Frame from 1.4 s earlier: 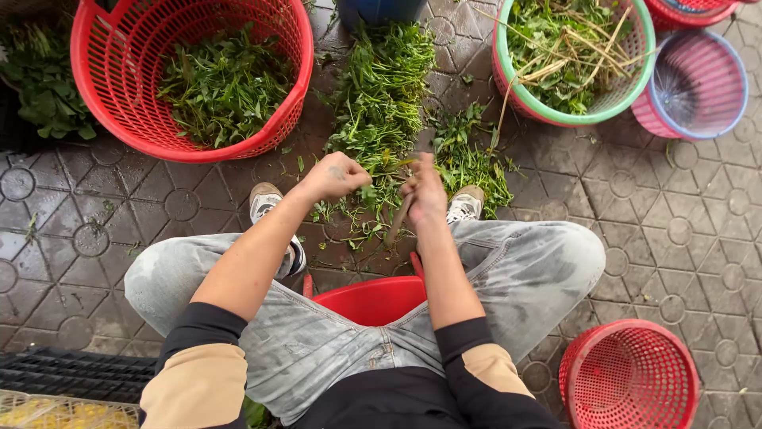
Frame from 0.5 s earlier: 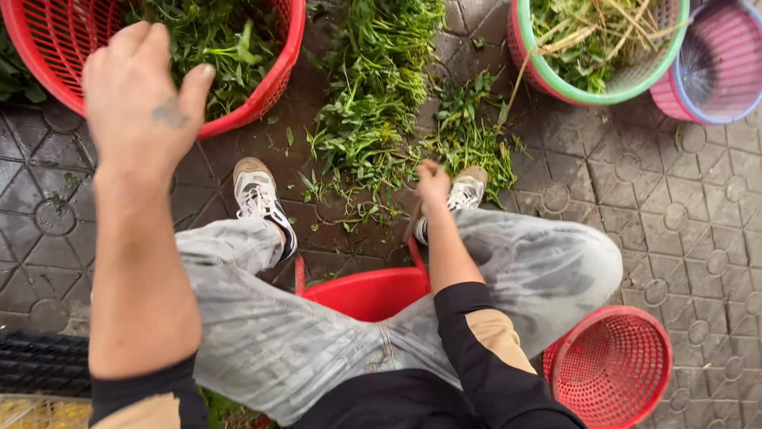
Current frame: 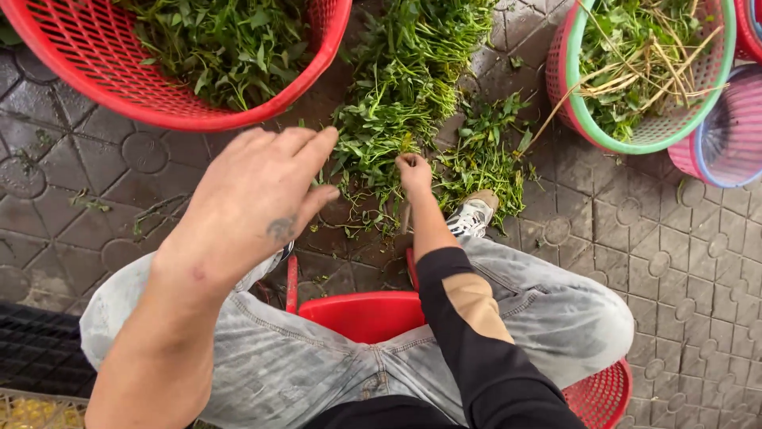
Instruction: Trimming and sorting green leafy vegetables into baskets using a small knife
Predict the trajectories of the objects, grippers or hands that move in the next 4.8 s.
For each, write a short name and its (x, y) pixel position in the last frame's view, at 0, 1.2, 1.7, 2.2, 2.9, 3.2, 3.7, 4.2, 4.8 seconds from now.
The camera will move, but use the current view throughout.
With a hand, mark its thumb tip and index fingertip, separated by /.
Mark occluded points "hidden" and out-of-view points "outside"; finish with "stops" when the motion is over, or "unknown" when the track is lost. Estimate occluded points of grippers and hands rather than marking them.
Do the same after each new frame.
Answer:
small knife with dark handle: (406, 212) (422, 225) (404, 172) (410, 191) (423, 234) (438, 213) (440, 207) (443, 201) (420, 225)
leafy green sprig: hidden hidden hidden (389, 168) (404, 184) (360, 173) hidden hidden hidden
leafy green sprig: hidden hidden hidden hidden hidden hidden hidden (381, 155) (399, 170)
left hand: (332, 192)/(333, 132) (420, 211)/(410, 212) (320, 159)/(291, 107) (356, 166)/(354, 141) (400, 175)/(393, 178) (360, 142)/(346, 148) (310, 171)/(296, 113) (353, 151)/(342, 145) (388, 160)/(375, 170)
right hand: (398, 160)/(399, 159) (481, 173)/(464, 156) (401, 169)/(400, 163) (406, 177)/(408, 170) (432, 193)/(425, 181) (504, 183)/(471, 181) (415, 151)/(414, 153) (423, 172)/(426, 166) (423, 185)/(409, 173)

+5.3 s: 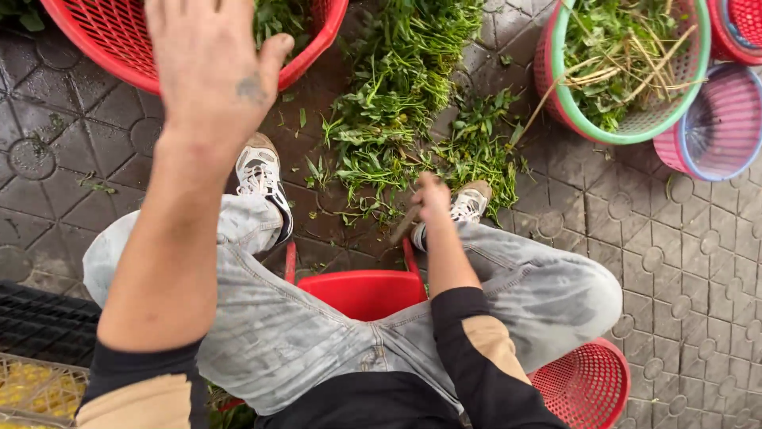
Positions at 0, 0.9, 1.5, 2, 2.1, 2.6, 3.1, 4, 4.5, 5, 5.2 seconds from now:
small knife with dark handle: (408, 219) (419, 169) (412, 210) (414, 206) (417, 209) (436, 194) (436, 186) (415, 205) (397, 204) (377, 203) (394, 196)
leafy green sprig: hidden (384, 160) (396, 154) (402, 168) (401, 166) (407, 148) hidden hidden hidden hidden hidden
leafy green sprig: hidden hidden hidden hidden hidden hidden hidden hidden hidden (341, 181) (375, 162)
left hand: (288, 42)/(248, 3) (369, 173)/(364, 147) (381, 165)/(377, 165) (386, 180)/(383, 178) (386, 177)/(384, 175) (387, 152)/(394, 145) unknown
right hand: (418, 176)/(417, 181) (400, 168)/(402, 155) (428, 169)/(418, 155) (472, 161)/(457, 151) (456, 161)/(443, 150) (414, 166)/(420, 153) (468, 127)/(453, 134) (406, 174)/(423, 157) (339, 186)/(346, 181) (346, 179)/(353, 174) (365, 178)/(371, 173)

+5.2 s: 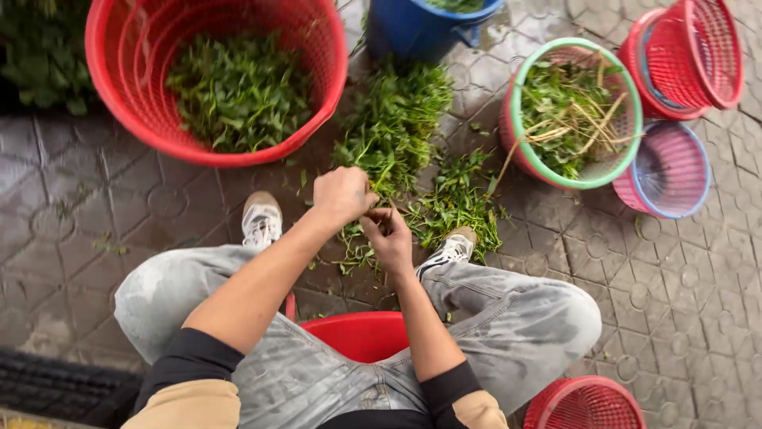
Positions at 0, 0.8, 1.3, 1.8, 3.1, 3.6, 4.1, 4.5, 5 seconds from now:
small knife with dark handle: (388, 232) (413, 243) (370, 230) (406, 244) (392, 256) (422, 244) (441, 216) (371, 284) (397, 249)
leafy green sprig: (370, 203) (333, 149) hidden hidden hidden hidden hidden hidden hidden
leafy green sprig: hidden hidden (343, 212) (353, 217) (367, 214) (371, 215) (362, 201) hidden hidden
left hand: (377, 196)/(359, 193) (333, 139)/(323, 133) (299, 154)/(288, 117) (336, 176)/(327, 161) (363, 196)/(364, 197) (385, 201)/(385, 200) (345, 173)/(351, 179) (275, 112)/(266, 83) (340, 183)/(336, 184)
right hand: (361, 217)/(367, 212) (460, 205)/(440, 208) (361, 226)/(369, 225) (386, 216)/(388, 214) (396, 199)/(388, 197) (465, 195)/(445, 194) (437, 184)/(446, 180) (382, 246)/(381, 251) (388, 216)/(391, 219)

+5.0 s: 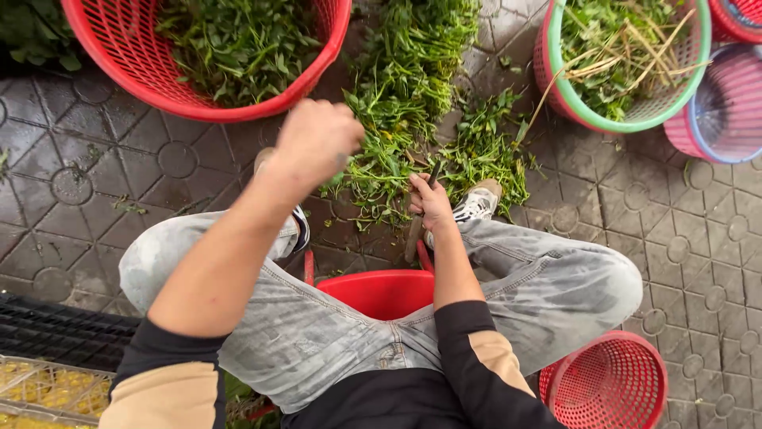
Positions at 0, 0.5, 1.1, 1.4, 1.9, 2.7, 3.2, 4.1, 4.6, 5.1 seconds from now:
small knife with dark handle: (420, 212) (413, 228) (411, 219) (389, 210) (437, 192) (453, 181) (418, 173) (446, 205) (446, 215) (485, 202)
leafy green sprig: hidden hidden hidden hidden (388, 151) (425, 152) hidden hidden hidden hidden
leafy green sprig: hidden hidden hidden hidden hidden hidden hidden (385, 173) (388, 185) (421, 164)
left hand: (358, 144)/(353, 145) (369, 172)/(367, 163) (288, 46)/outside (303, 85)/(284, 34) (371, 123)/(374, 123) (394, 126)/(392, 133) outside (370, 142)/(373, 130) (380, 168)/(388, 158) (353, 200)/(356, 182)
right hand: (411, 176)/(414, 180) (430, 168)/(403, 175) (429, 176)/(426, 178) (377, 158)/(382, 161) (412, 164)/(415, 161) (495, 146)/(471, 149) (412, 174)/(417, 169) (415, 171)/(419, 164) (422, 179)/(424, 169) (485, 164)/(488, 158)

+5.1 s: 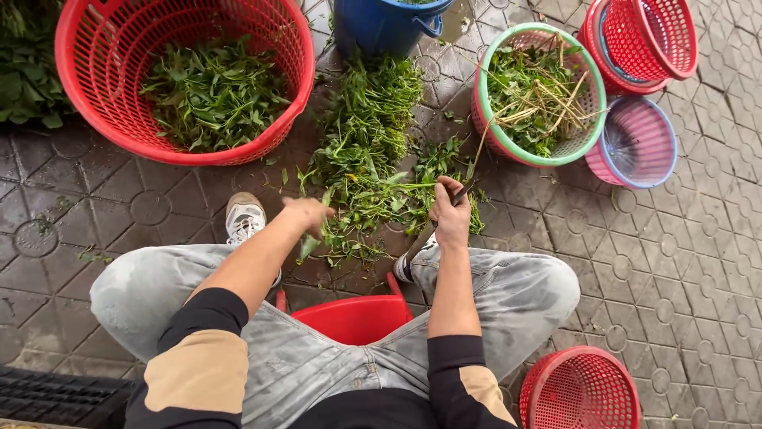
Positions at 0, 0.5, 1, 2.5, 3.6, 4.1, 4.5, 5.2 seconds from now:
small knife with dark handle: (441, 217) (413, 220) (380, 241) hidden (394, 227) (421, 209) (384, 229) (397, 216)
leafy green sprig: hidden hidden hidden hidden (366, 192) (299, 132) (224, 64) hidden
left hand: (323, 229)/(325, 213) (373, 183)/(367, 180) (375, 181)/(368, 181) (355, 150)/(351, 133) (360, 177)/(356, 177) (379, 152)/(373, 162) (247, 57)/(219, 39) (326, 140)/(329, 122)
right hand: (437, 184)/(438, 178) (426, 177)/(420, 173) (389, 179)/(385, 178) (339, 230)/(340, 225) (409, 185)/(376, 189) (469, 169)/(450, 171) (387, 191)/(389, 188) (383, 190)/(382, 186)

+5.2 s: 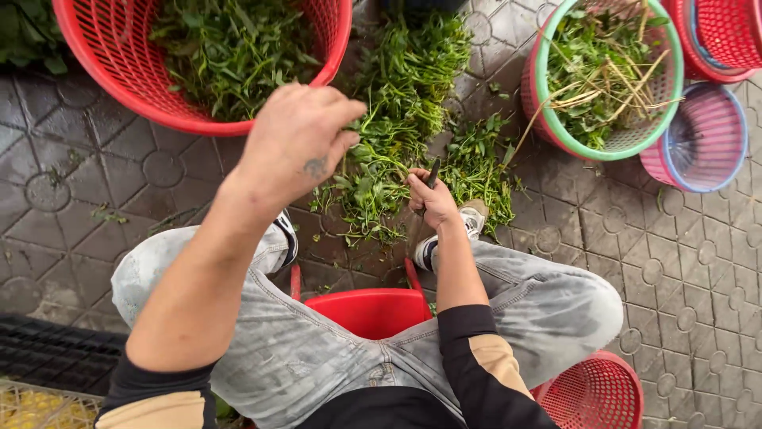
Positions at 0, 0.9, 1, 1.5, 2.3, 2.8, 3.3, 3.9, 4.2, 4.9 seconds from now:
small knife with dark handle: (421, 206) (408, 229) (422, 214) (403, 251) (417, 225) (417, 221) (418, 232) (406, 231) (395, 248) (403, 229)
leafy green sprig: (379, 173) (399, 185) (398, 194) hidden hidden hidden hidden hidden hidden hidden
leafy green sprig: hidden hidden hidden hidden (380, 163) (369, 202) (401, 172) (391, 209) (395, 157) (355, 146)
left hand: (356, 133)/(362, 111) (385, 182)/(383, 187) (390, 189)/(388, 190) (269, 49)/outside (363, 153)/(358, 143) (375, 173)/(373, 170) (395, 169)/(390, 168) (382, 189)/(381, 191) (372, 161)/(381, 148) (373, 134)/(379, 127)
right hand: (409, 177)/(408, 172) (425, 168)/(421, 174) (460, 165)/(447, 170) (394, 202)/(393, 200) (399, 185)/(400, 177) (396, 188)/(400, 178) (429, 177)/(410, 174) (441, 180)/(423, 189) (416, 204)/(412, 208) (386, 207)/(390, 205)

